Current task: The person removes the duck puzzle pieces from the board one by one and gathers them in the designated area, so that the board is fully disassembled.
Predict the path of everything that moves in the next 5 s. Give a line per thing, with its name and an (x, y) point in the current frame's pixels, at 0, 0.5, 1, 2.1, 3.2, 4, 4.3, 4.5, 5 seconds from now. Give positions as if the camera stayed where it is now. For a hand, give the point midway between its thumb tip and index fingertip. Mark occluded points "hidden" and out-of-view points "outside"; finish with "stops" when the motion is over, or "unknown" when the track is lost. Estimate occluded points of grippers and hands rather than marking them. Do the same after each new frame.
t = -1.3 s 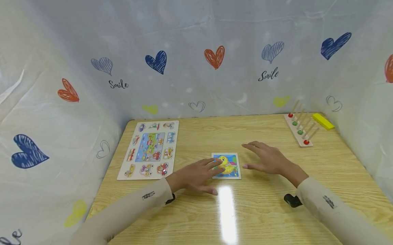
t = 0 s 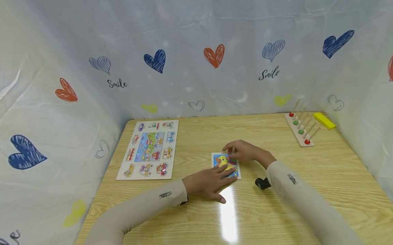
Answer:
right hand: (224, 155) (219, 156) (217, 158) stops

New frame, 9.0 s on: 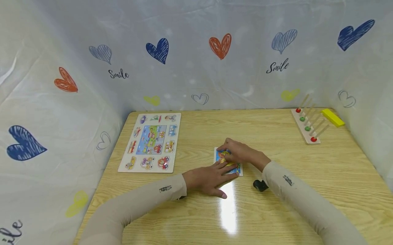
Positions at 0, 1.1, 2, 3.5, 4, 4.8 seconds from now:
blue puzzle piece with orange beak: (221, 154) (221, 153) (221, 152) (235, 144) (244, 144) (250, 145)
right hand: (219, 154) (219, 154) (218, 153) (231, 144) (241, 144) (247, 147)

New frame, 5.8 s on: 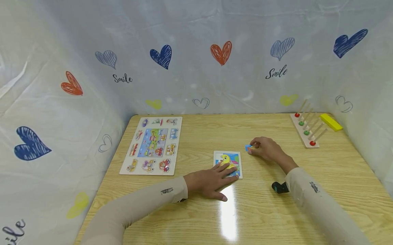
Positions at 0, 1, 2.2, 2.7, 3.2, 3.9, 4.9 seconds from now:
right hand: (248, 149) (240, 150) (224, 158) stops

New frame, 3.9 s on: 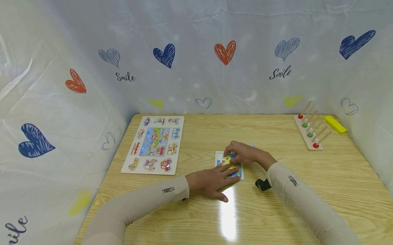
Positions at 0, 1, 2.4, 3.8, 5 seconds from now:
yellow and blue duck head puzzle piece: (228, 157) (229, 157) (229, 156) (232, 151) (253, 150)
right hand: (226, 160) (227, 160) (226, 161) (228, 151) (250, 149)

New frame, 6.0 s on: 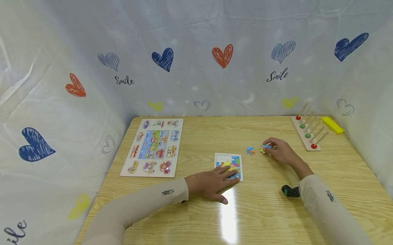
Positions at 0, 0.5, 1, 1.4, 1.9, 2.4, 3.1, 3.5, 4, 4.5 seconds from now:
right hand: (262, 148) (261, 152) (262, 151) (262, 151) (262, 152) (262, 151) (259, 149) (245, 155) (236, 162) (233, 164)

